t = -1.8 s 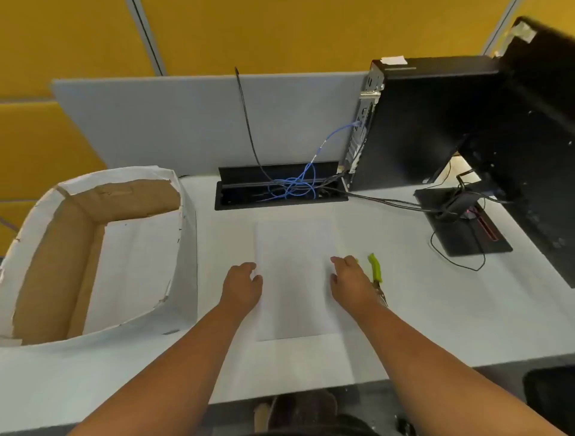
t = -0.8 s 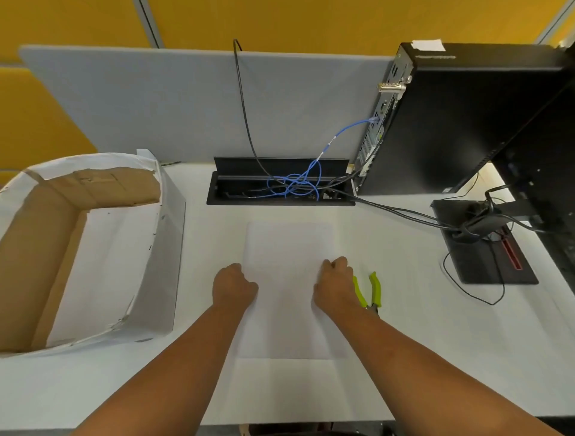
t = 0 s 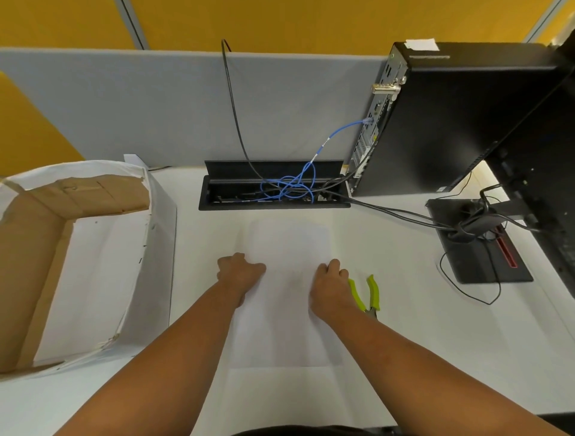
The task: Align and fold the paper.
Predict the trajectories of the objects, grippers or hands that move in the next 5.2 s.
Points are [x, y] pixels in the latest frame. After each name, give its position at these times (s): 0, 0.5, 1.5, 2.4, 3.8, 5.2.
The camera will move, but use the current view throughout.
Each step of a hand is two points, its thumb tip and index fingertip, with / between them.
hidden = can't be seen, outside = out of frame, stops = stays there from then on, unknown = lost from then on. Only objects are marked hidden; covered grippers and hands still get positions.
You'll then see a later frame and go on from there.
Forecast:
stack of white paper sheets: [285, 292] [282, 290] [280, 288] [282, 288] [280, 291] [277, 224]
left hand: [262, 266]/[239, 257] [242, 269]/[246, 263] [226, 257]/[220, 245] [230, 252]/[230, 247] [237, 247]/[229, 246] [229, 207]/[217, 193]
right hand: [322, 292]/[327, 271] [316, 283]/[322, 270] [326, 255]/[327, 258] [331, 252]/[336, 258] [328, 257]/[329, 257] [327, 194]/[333, 174]

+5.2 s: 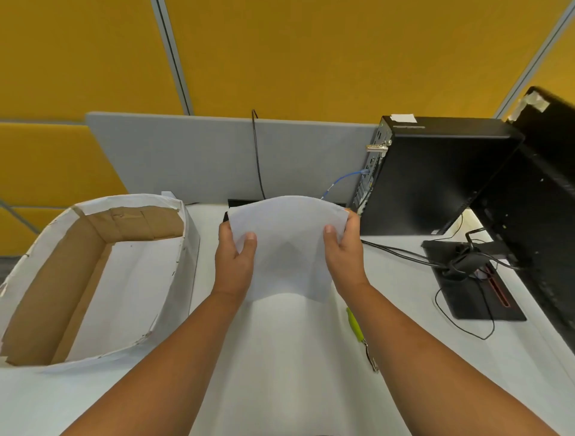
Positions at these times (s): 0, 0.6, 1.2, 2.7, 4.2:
stack of white paper sheets: [287, 247] [284, 254] [286, 260] [289, 318] [285, 334]
left hand: [251, 231]/[242, 220] [240, 226]/[242, 211] [236, 219]/[239, 208] [254, 282]/[233, 258] [271, 260]/[271, 263]
right hand: [329, 225]/[333, 209] [334, 220]/[326, 202] [327, 233]/[323, 222] [325, 270]/[328, 278] [310, 266]/[306, 255]

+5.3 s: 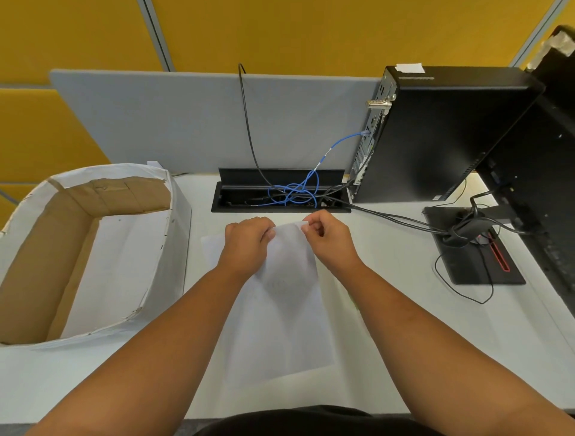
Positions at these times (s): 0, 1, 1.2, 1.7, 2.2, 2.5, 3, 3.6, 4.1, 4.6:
stack of white paper sheets: [272, 301] [274, 272] [284, 281] [274, 271] [281, 226] [277, 234] [282, 246] [288, 221] stops
left hand: [270, 227]/[273, 226] [212, 228]/[216, 232] [232, 259]/[213, 228] [246, 224]/[250, 223] [238, 216]/[239, 206] [229, 218]/[227, 208] [237, 223]/[237, 213] [242, 207]/[246, 198] [242, 185]/[240, 178] [236, 179]/[237, 175]
right hand: [305, 225]/[304, 223] [334, 260]/[333, 264] [334, 245]/[327, 244] [326, 222]/[333, 205] [326, 198]/[329, 184] [325, 190]/[326, 186] [339, 189]/[334, 185] [334, 195]/[331, 184] [329, 192]/[333, 180] [342, 175]/[342, 178]

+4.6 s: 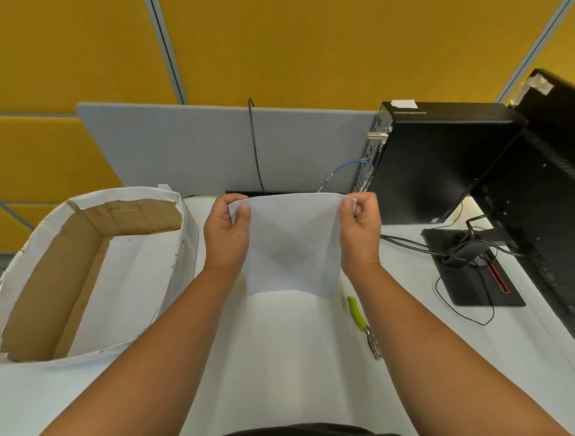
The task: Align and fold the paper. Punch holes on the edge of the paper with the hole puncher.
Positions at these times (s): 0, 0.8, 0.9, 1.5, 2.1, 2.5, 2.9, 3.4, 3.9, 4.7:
stack of white paper sheets: [293, 244] [291, 249] [291, 250] [295, 249] [285, 319] [284, 332] [289, 339] [289, 337] [288, 335] [288, 331]
green-handled hole puncher: [364, 326] [364, 326] [364, 326] [364, 326] [364, 326] [358, 318] [323, 273] [303, 250] [298, 233] [288, 230]
left hand: [247, 203]/[248, 199] [247, 217]/[249, 205] [246, 216]/[247, 206] [253, 230]/[251, 217] [253, 274]/[252, 268] [251, 287]/[253, 284] [254, 291]/[257, 287] [259, 289]/[260, 284] [260, 284]/[260, 279] [261, 280]/[262, 277]
right hand: [344, 200]/[344, 202] [353, 200]/[344, 201] [348, 201]/[343, 198] [340, 220]/[336, 215] [346, 284]/[352, 284] [344, 305]/[358, 293] [329, 254]/[318, 255] [314, 233]/[304, 234] [312, 220]/[308, 213] [299, 214]/[290, 214]

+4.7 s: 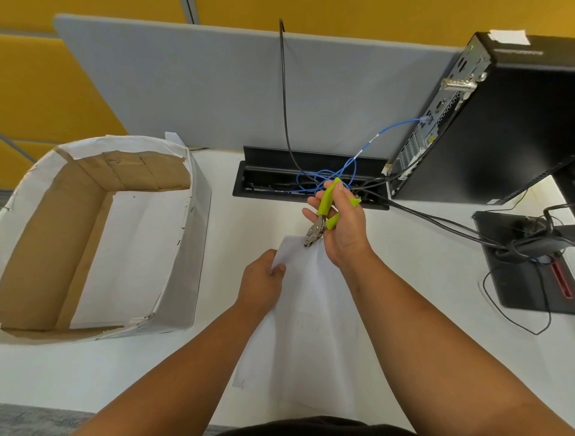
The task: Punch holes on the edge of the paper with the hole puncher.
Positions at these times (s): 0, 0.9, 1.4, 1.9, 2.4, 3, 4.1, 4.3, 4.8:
stack of white paper sheets: [307, 319] [310, 322] [310, 323] [314, 332] [325, 367] [326, 376] [326, 373] [325, 375] [320, 373]
green-handled hole puncher: [325, 216] [324, 219] [323, 222] [324, 230] [325, 264] [323, 271] [336, 271] [336, 271] [325, 271]
left hand: [281, 260]/[281, 254] [287, 261]/[287, 256] [288, 262]/[288, 258] [291, 271]/[292, 268] [302, 308]/[304, 303] [303, 316]/[307, 310] [298, 308]/[300, 306] [300, 311]/[302, 309] [303, 286]/[302, 287]
right hand: [335, 187]/[323, 186] [334, 182]/[321, 183] [330, 182]/[321, 189] [328, 191]/[321, 199] [325, 226]/[321, 236] [324, 231]/[322, 246] [329, 231]/[323, 237] [330, 234]/[323, 240] [317, 236]/[311, 239]

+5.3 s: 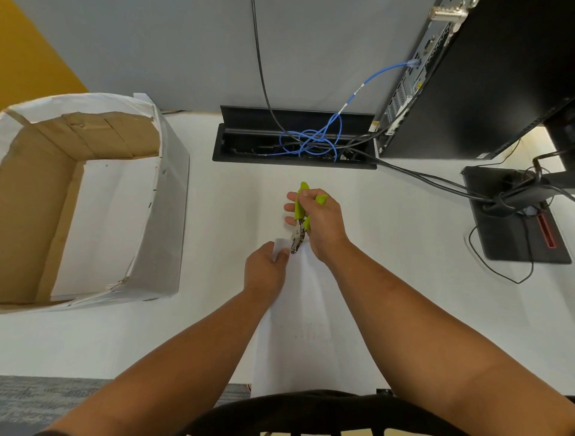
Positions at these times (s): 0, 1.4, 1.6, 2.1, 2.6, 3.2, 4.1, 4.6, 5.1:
green-handled hole puncher: [302, 218] [322, 217] [322, 218] [321, 220] [321, 221] [323, 231] stops
left hand: [284, 245]/[284, 247] [278, 242]/[280, 240] [278, 244]/[280, 241] [280, 245]/[281, 243] [280, 245]/[283, 245] [280, 253]/[282, 253] stops
right hand: [301, 195]/[295, 196] [325, 183]/[316, 194] [324, 184]/[319, 196] [323, 187]/[316, 188] [323, 188]/[317, 190] [323, 197]/[318, 199] [323, 200]/[317, 204] stops

